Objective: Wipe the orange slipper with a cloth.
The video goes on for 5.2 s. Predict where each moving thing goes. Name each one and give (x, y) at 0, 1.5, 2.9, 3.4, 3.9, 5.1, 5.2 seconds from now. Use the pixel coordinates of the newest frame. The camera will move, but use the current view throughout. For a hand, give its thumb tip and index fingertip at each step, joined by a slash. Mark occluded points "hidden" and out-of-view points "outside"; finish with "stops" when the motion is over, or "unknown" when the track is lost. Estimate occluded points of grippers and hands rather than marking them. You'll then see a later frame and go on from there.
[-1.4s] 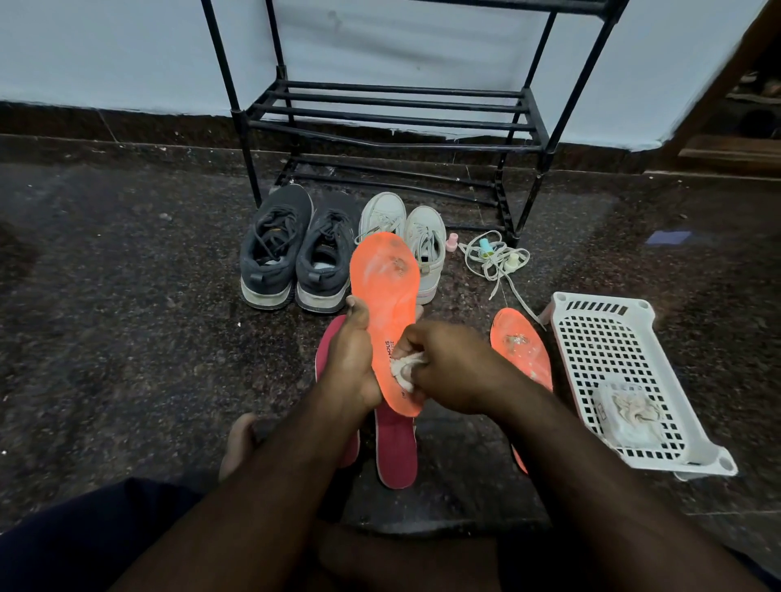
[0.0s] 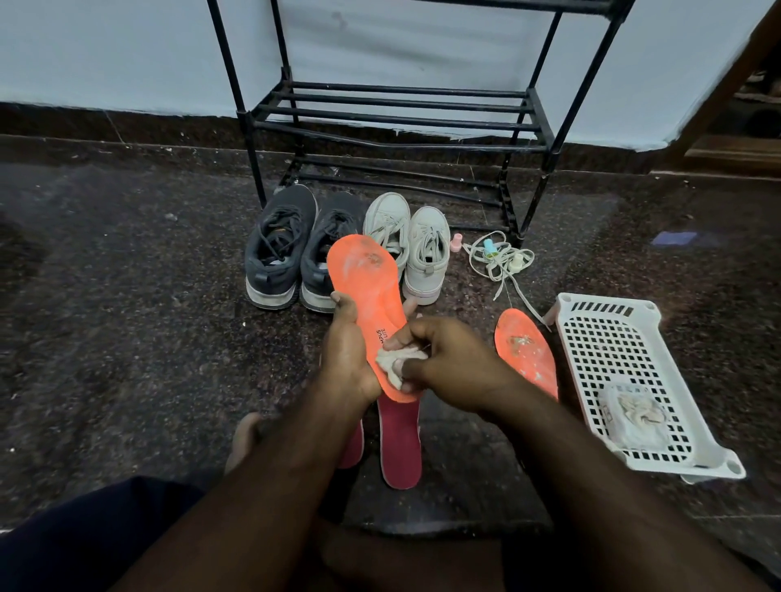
orange insole: (377, 317) (427, 373) (418, 384) stops
small crumpled white cloth: (398, 364) (458, 302) (417, 314) (421, 325) (411, 324) (408, 344) (419, 333)
left hand: (344, 288)/(419, 305) (398, 282)/(452, 302) (401, 309)/(448, 314) (408, 288)/(453, 313) (382, 288)/(446, 310) (387, 290)/(452, 325) (384, 292)/(448, 317)
right hand: (403, 370)/(387, 357) (460, 309)/(448, 285) (423, 316)/(411, 307) (422, 319)/(415, 315) (419, 320)/(406, 316) (411, 345)/(404, 347) (419, 331)/(414, 329)

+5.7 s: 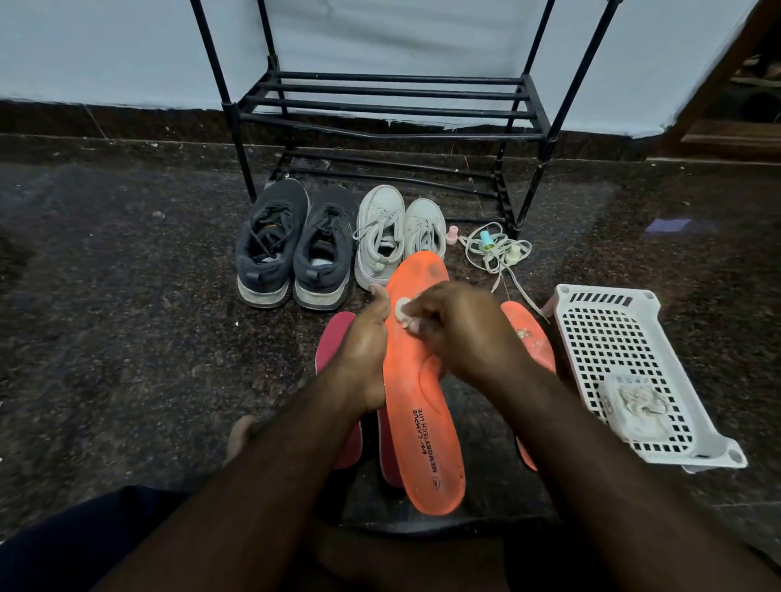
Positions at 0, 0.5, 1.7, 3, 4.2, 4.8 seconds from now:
left hand: (379, 283)/(441, 301) (377, 282)/(438, 301) (390, 288)/(437, 303) (385, 290)/(432, 303) (397, 285)/(449, 306) (379, 276)/(444, 300)
right hand: (412, 324)/(402, 307) (416, 326)/(396, 317) (423, 323)/(410, 321) (424, 319)/(406, 314) (426, 302)/(416, 297) (430, 311)/(416, 305)

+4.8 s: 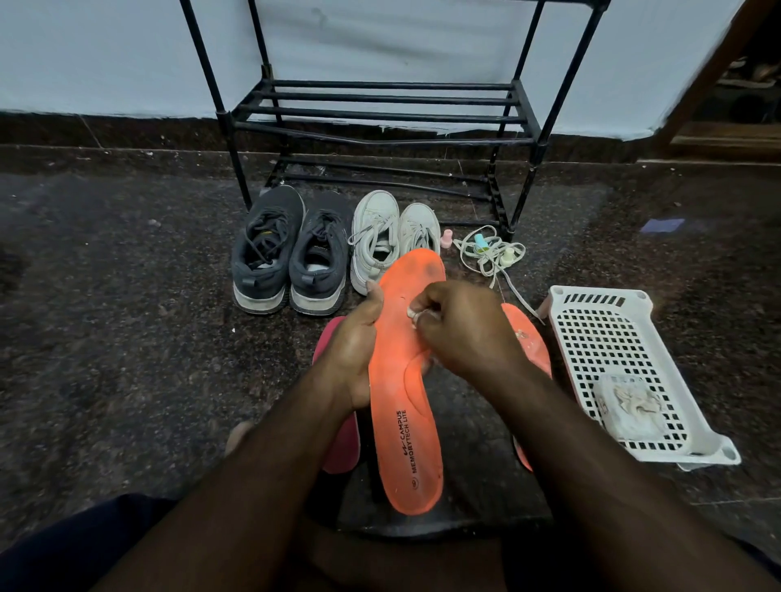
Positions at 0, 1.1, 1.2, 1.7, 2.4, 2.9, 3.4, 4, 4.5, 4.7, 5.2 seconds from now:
orange insole: (398, 378) (400, 376) (400, 380) (400, 368) (398, 367) (415, 374) (412, 372) (414, 380) (413, 369) (420, 355) (411, 353)
small crumpled white cloth: (415, 315) (422, 316) (423, 320) (416, 321) (431, 284) (427, 289) (421, 289) (445, 278) (446, 281) (477, 261) (415, 308)
left hand: (374, 280)/(438, 303) (375, 286)/(430, 306) (376, 287)/(427, 309) (370, 286)/(407, 304) (389, 296)/(415, 294) (405, 294)/(423, 294) (404, 293)/(434, 299) (416, 302)/(439, 311) (395, 288)/(435, 299) (412, 278)/(452, 302) (383, 286)/(443, 308)
right hand: (425, 315)/(410, 309) (424, 315)/(420, 315) (424, 318)/(425, 322) (422, 319)/(418, 319) (440, 285)/(426, 271) (438, 287)/(427, 278) (428, 287)/(422, 273) (460, 274)/(445, 262) (446, 278)/(438, 268) (472, 256)/(475, 247) (415, 301)/(405, 295)

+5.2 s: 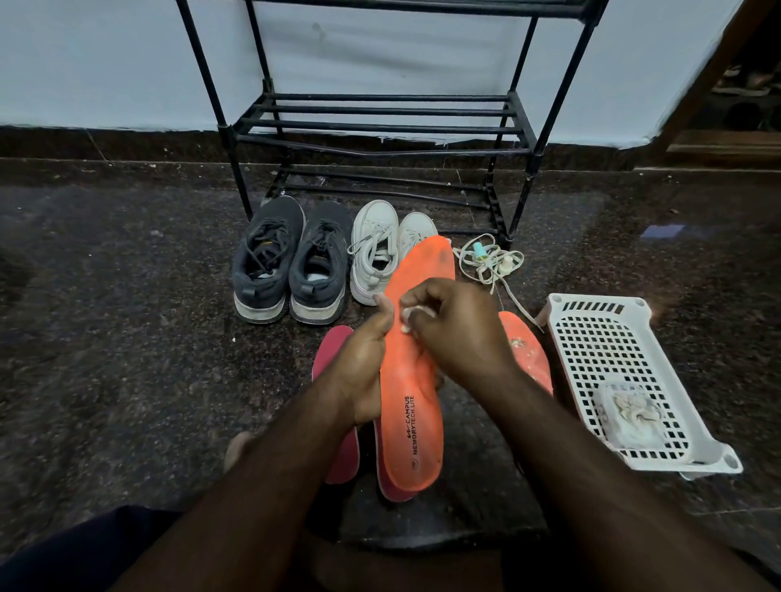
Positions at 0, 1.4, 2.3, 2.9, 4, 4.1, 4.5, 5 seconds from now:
orange insole: (409, 363) (401, 358) (408, 366) (400, 365) (400, 369) (402, 363) (400, 339) (404, 317)
small crumpled white cloth: (412, 317) (423, 297) (418, 296) (394, 312) (391, 326) (397, 319) (424, 291) (426, 286)
left hand: (381, 296)/(441, 317) (360, 287)/(422, 300) (384, 298)/(439, 315) (373, 293)/(436, 308) (369, 282)/(431, 303) (371, 280)/(434, 301) (395, 290)/(434, 293) (401, 295)/(421, 293)
right hand: (413, 310)/(402, 305) (428, 293)/(411, 271) (427, 299)/(421, 285) (407, 314)/(393, 302) (399, 331)/(388, 323) (411, 323)/(399, 315) (435, 298)/(428, 287) (439, 291)/(429, 280)

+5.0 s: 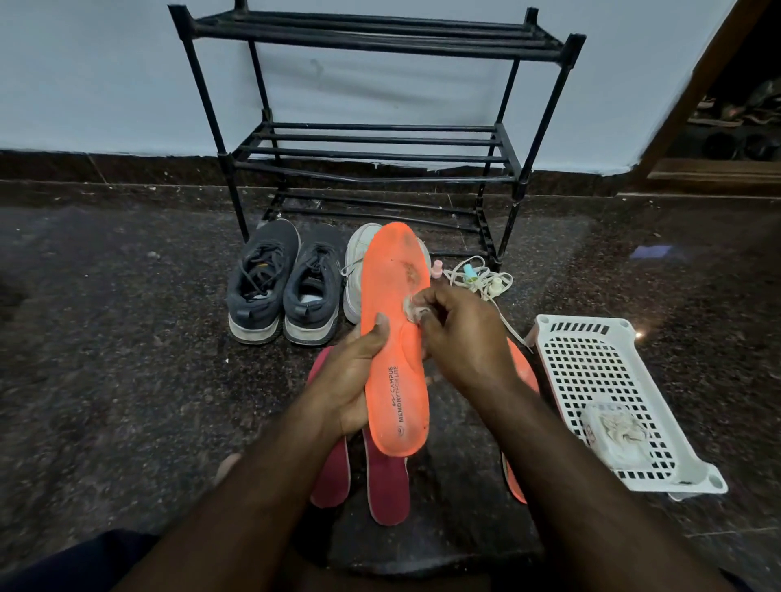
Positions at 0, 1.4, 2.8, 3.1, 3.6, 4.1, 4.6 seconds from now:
orange insole: (394, 338) (392, 342) (383, 353) (386, 348) (381, 353) (386, 341) (383, 350)
small crumpled white cloth: (415, 309) (397, 329) (390, 348) (392, 340) (386, 345) (422, 295) (387, 331)
left hand: (391, 317)/(411, 315) (385, 315)/(409, 317) (379, 316)/(400, 327) (377, 314)/(401, 322) (372, 311)/(405, 322) (357, 301)/(406, 309) (366, 313)/(417, 323)
right hand: (428, 313)/(417, 303) (407, 330)/(395, 322) (394, 346)/(380, 335) (401, 342)/(385, 335) (396, 345)/(381, 336) (426, 302)/(421, 284) (403, 337)/(390, 327)

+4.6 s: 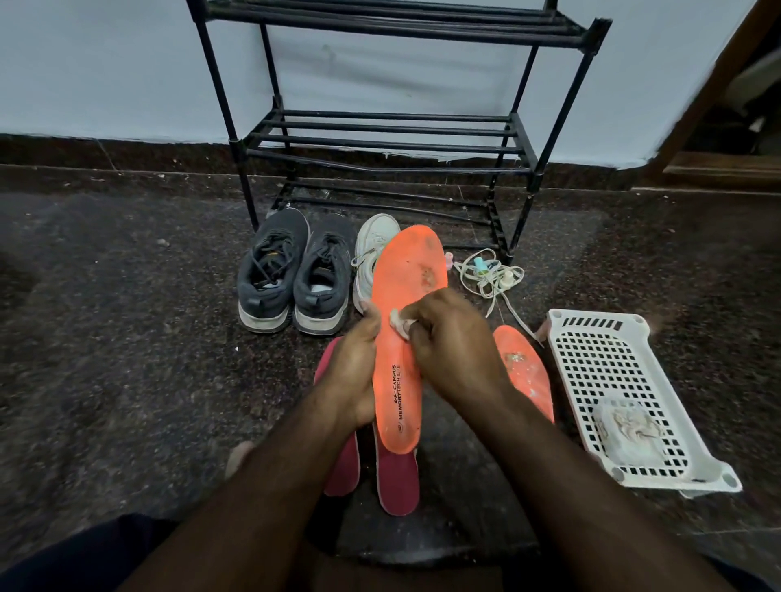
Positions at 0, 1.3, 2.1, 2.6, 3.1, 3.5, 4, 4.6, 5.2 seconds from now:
orange insole: (397, 341) (394, 341) (407, 328) (406, 323) (401, 322) (404, 317) (404, 313) (402, 320) (400, 337)
small crumpled white cloth: (402, 322) (399, 316) (402, 338) (399, 347) (393, 347) (393, 341) (391, 342) (430, 298) (408, 314)
left hand: (380, 303)/(431, 314) (376, 300)/(426, 309) (386, 311)/(429, 326) (379, 306)/(428, 325) (376, 304)/(418, 332) (385, 303)/(419, 330) (395, 298)/(422, 321) (375, 294)/(429, 294) (383, 306)/(427, 311)
right hand: (418, 328)/(404, 318) (412, 336)/(391, 313) (406, 339)/(396, 321) (399, 349)/(389, 337) (399, 346)/(387, 336) (397, 348)/(390, 346) (395, 348)/(383, 338) (447, 291)/(435, 274) (406, 331)/(408, 301)

